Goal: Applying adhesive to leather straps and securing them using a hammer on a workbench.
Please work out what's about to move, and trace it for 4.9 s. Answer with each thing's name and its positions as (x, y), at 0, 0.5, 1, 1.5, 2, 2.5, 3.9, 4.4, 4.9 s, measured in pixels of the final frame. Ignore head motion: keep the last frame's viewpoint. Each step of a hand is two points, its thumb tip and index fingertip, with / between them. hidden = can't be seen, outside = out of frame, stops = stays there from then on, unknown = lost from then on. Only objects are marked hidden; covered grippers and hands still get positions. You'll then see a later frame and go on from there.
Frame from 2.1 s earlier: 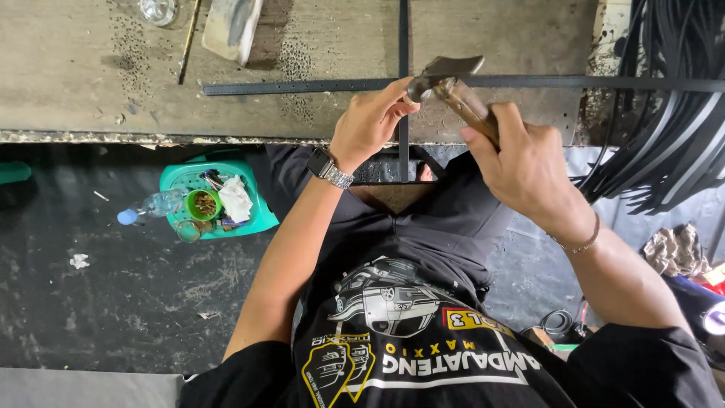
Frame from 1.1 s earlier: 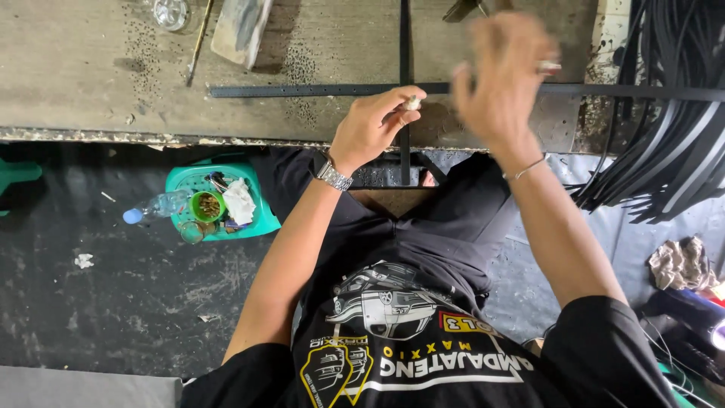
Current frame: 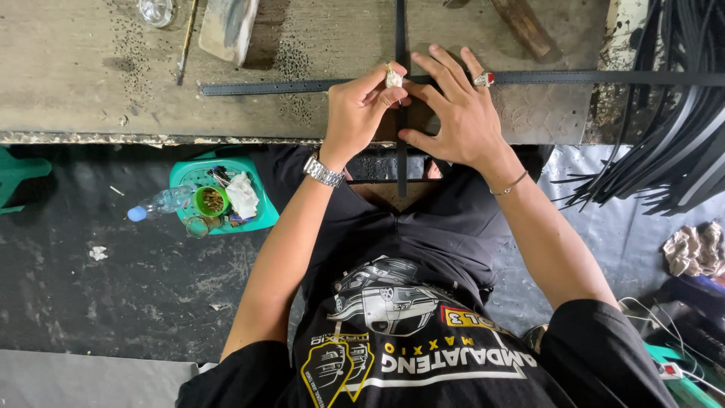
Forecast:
wooden-handled hammer: (521, 20) (521, 20) (521, 20) (498, 6) (490, 135) (519, 13) (527, 9) (527, 9) outside
thin metal punch with white wrapped grip: (393, 80) (396, 81) (404, 96) (404, 99) (408, 102) (407, 97) (390, 78) (397, 83) (403, 94)
left hand: (402, 90)/(405, 75) (405, 91)/(407, 76) (409, 104)/(412, 86) (411, 107)/(413, 95) (412, 109)/(417, 88) (411, 107)/(415, 91) (401, 86)/(400, 67) (404, 88)/(404, 75) (406, 101)/(409, 83)
right hand: (395, 129)/(411, 92) (397, 129)/(411, 92) (460, 72)/(469, 33) (508, 20)/(525, 29) (484, 148)/(496, 132) (516, 28)/(535, 3) (395, 132)/(409, 91) (408, 125)/(413, 83) outside

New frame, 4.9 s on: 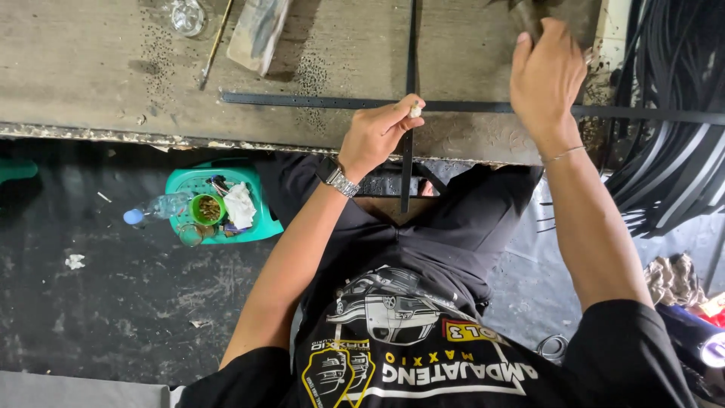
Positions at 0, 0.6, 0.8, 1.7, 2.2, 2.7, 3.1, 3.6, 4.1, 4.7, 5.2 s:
wooden-handled hammer: (527, 20) (503, 113) (472, 105) (528, 46) (528, 46) (528, 46) (528, 46) (528, 46) (528, 46) (501, 61) (468, 108)
thin metal punch with white wrapped grip: (416, 111) (417, 111) (418, 111) (380, 69) (391, 83) (405, 95) (407, 91) (407, 94) (416, 107) stops
left hand: (417, 118)/(422, 101) (419, 118)/(424, 102) (417, 118)/(424, 101) (390, 76)/(393, 62) (399, 88)/(400, 72) (416, 102)/(414, 84) (417, 102)/(414, 85) (414, 104)/(411, 86) (420, 113)/(424, 100) (418, 116)/(423, 94) (423, 117)/(428, 98)
right hand: (523, 34)/(540, 28) (468, 137)/(480, 123) (469, 137)/(481, 127) (404, 133)/(410, 96) (403, 140)/(412, 110) (403, 136)/(413, 102) (405, 137)/(415, 103) (406, 135)/(417, 104) (448, 98)/(456, 71) (496, 90)/(512, 92) (455, 142)/(478, 140)

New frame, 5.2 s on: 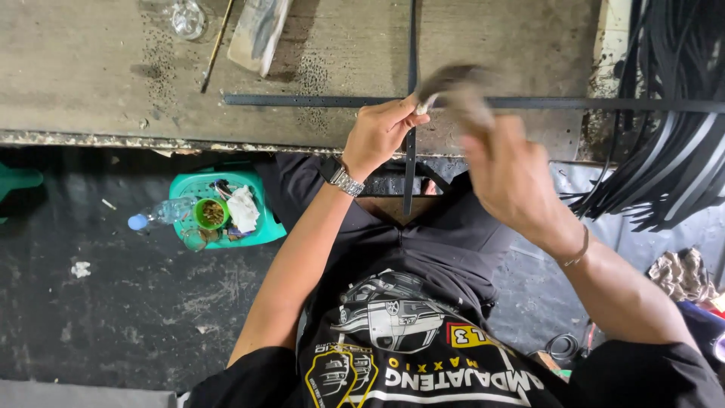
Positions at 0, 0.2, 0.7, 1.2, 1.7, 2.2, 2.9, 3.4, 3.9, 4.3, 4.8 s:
wooden-handled hammer: (470, 107) (492, 83) (531, 41) (531, 41) (531, 41) (531, 41) (531, 41) (522, 28) (523, 26) (473, 114) (511, 71)
thin metal punch with white wrapped grip: (423, 107) (423, 108) (419, 110) (385, 80) (382, 82) (402, 94) (408, 102) (418, 112) stops
left hand: (424, 117)/(429, 98) (424, 118)/(425, 99) (426, 119)/(427, 103) (391, 84)/(396, 74) (390, 87)/(394, 78) (412, 101)/(413, 90) (417, 109)/(417, 96) (425, 122)/(427, 107) stops
right hand: (457, 141)/(480, 138) (480, 114)/(503, 106) (432, 117)/(435, 84) (410, 139)/(418, 101) (412, 137)/(413, 102) (412, 136)/(419, 113) (411, 136)/(419, 112) (522, 45)/(539, 34) (510, 49)/(525, 64) (466, 142)/(484, 128) (500, 84)/(522, 81)

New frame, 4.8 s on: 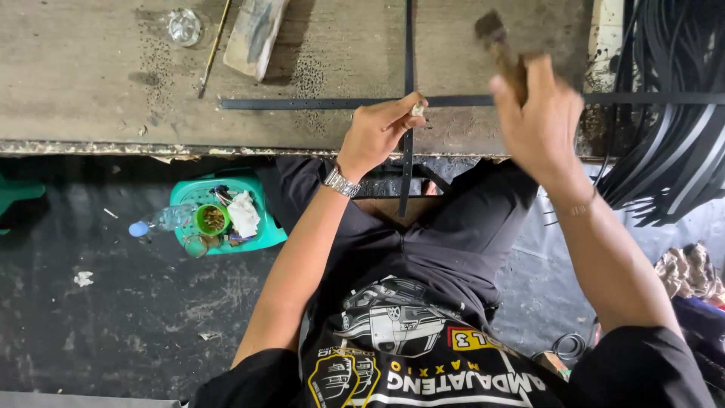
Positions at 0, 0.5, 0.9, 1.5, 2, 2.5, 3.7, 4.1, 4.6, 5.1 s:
wooden-handled hammer: (507, 66) (508, 40) (508, 40) (508, 40) (508, 40) (508, 40) (511, 22) (460, 112) (481, 86) (543, 29)
thin metal punch with white wrapped grip: (417, 110) (414, 107) (379, 77) (398, 92) (402, 92) (403, 94) (417, 108) stops
left hand: (422, 120)/(426, 101) (418, 114)/(422, 100) (386, 81)/(390, 70) (406, 98)/(408, 86) (410, 100)/(411, 85) (413, 103)/(413, 87) (420, 115)/(425, 102) (418, 119)/(421, 95) (418, 119)/(422, 100) (421, 117)/(425, 103)
right hand: (497, 79)/(518, 76) (413, 128)/(421, 97) (404, 138)/(410, 105) (407, 133)/(415, 110) (407, 132)/(416, 107) (407, 133)/(417, 107) (509, 41)/(525, 36) (460, 139)/(475, 133) (465, 118)/(483, 111) (444, 114)/(439, 77)

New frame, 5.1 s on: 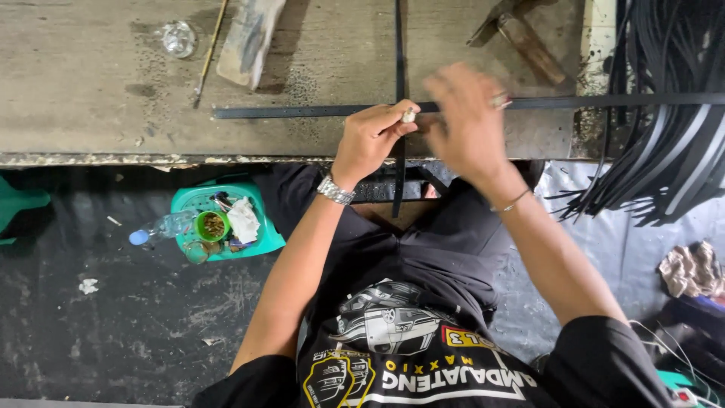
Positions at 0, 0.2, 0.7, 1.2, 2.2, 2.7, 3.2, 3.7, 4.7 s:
wooden-handled hammer: (526, 41) (526, 41) (526, 41) (526, 41) (526, 41) (467, 91) (456, 113) (501, 32) (501, 32)
thin metal punch with white wrapped grip: (408, 116) (374, 87) (379, 88) (390, 96) (403, 108) (404, 111) (407, 113) (403, 110) (385, 96)
left hand: (413, 123)/(417, 108) (384, 93)/(388, 84) (388, 96)/(390, 83) (399, 103)/(401, 94) (408, 116)/(412, 100) (409, 122)/(407, 101) (409, 124)/(407, 98) (409, 116)/(413, 104) (393, 102)/(395, 90)
right hand: (437, 119)/(431, 82) (402, 134)/(407, 102) (403, 131)/(407, 117) (405, 133)/(406, 113) (504, 46)/(530, 15) (468, 115)/(479, 104) (454, 132)/(470, 114) (468, 74)/(475, 43) (398, 135)/(406, 111)

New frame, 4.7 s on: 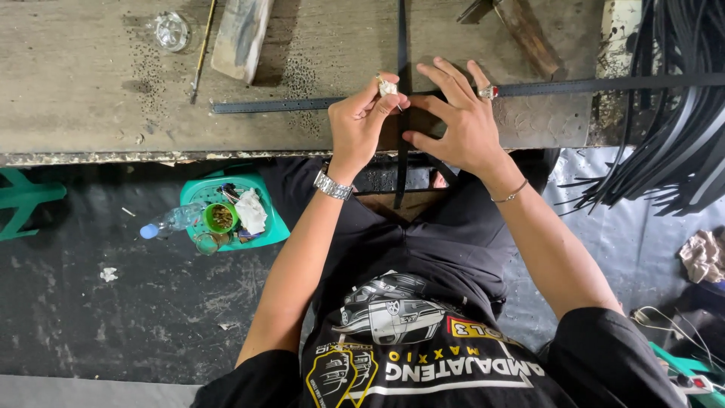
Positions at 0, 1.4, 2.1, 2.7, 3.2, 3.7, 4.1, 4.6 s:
wooden-handled hammer: (526, 32) (526, 32) (447, 109) (487, 76) (510, 43) stops
thin metal punch with white wrapped grip: (389, 90) (406, 102) (410, 104) (410, 106) (407, 101) (367, 75) (362, 75) (348, 74)
left hand: (397, 96)/(399, 83) (411, 108)/(416, 97) (411, 113)/(415, 92) (413, 113)/(415, 93) (412, 109)/(416, 93) (372, 78)/(378, 63) (365, 77)/(371, 62) (351, 76)/(356, 60)
right hand: (403, 129)/(411, 104) (483, 61)/(510, 35) (459, 132)/(477, 129) (495, 110)/(505, 118) (434, 97)/(433, 66) (406, 118)/(408, 94) (396, 132)/(402, 102) (391, 139)/(401, 88)

